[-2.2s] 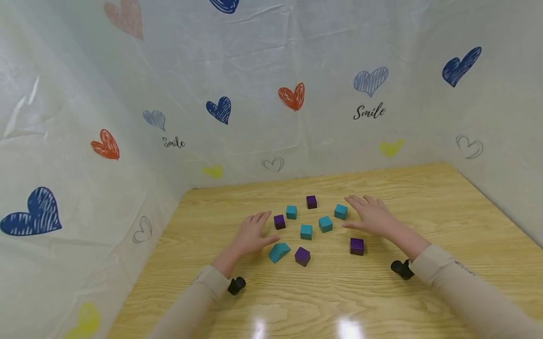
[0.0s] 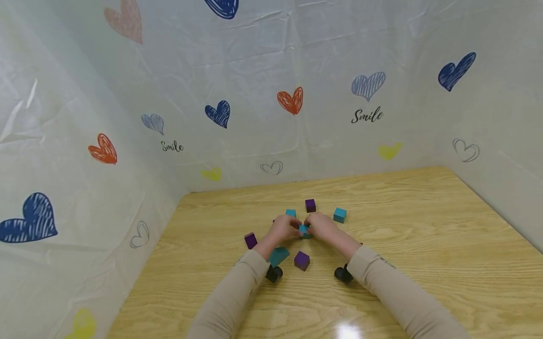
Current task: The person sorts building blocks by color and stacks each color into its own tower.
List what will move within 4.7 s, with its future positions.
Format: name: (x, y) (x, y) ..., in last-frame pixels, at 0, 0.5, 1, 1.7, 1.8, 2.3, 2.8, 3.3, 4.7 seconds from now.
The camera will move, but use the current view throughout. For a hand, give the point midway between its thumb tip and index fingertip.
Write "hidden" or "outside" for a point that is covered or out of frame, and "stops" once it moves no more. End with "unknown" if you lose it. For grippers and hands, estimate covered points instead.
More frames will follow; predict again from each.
right hand: (304, 231) (305, 225) (322, 223) (322, 228) (322, 228) (317, 229) stops

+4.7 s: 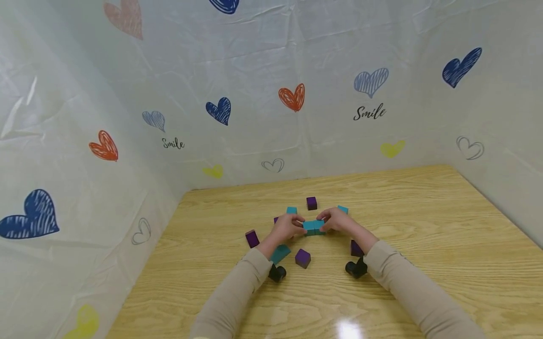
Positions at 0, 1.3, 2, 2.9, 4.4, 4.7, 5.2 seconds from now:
teal cube block: (344, 210) (341, 213) (340, 213) (324, 219) (319, 220) stops
right hand: (317, 227) (342, 215) (341, 214) (324, 217) (323, 226) stops

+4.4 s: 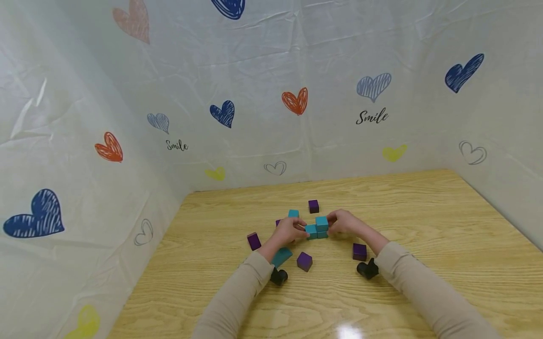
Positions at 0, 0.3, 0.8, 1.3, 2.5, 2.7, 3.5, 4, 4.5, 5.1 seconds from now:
teal cube block: (294, 214) (294, 214) (294, 214) (294, 214) (294, 214) (294, 214) (293, 216) (297, 216) (306, 223) (311, 224)
left hand: (308, 232) (308, 232) (308, 232) (308, 232) (285, 211) (290, 212) (290, 216) (294, 216) (303, 224) (308, 225)

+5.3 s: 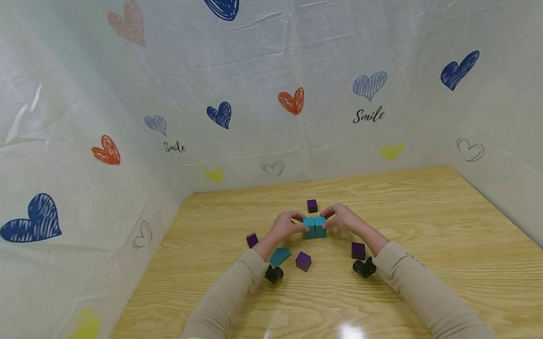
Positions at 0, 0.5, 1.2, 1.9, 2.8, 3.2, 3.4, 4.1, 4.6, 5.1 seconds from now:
left hand: (307, 225) (306, 224) (305, 226) (305, 225) (302, 222) (282, 233) (278, 244) (276, 260) (276, 261) (275, 256)

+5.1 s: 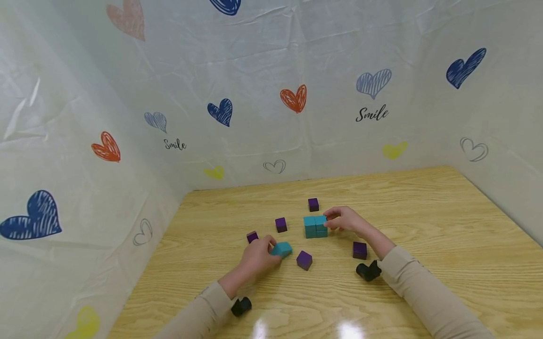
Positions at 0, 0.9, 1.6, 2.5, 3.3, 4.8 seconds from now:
teal triangular block: (282, 250) (299, 224) (313, 217) stops
left hand: (276, 254) (293, 228) (307, 220) (309, 220) (306, 222) (297, 221)

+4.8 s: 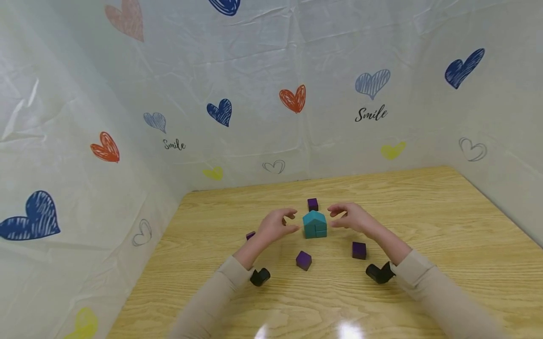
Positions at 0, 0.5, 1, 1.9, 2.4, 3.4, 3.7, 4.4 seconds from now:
left hand: (297, 222) (297, 252) (299, 260) (303, 259) (305, 253) stops
right hand: (327, 218) (316, 253) (307, 267) (308, 260) (310, 253) (312, 252) (322, 243) (360, 248)

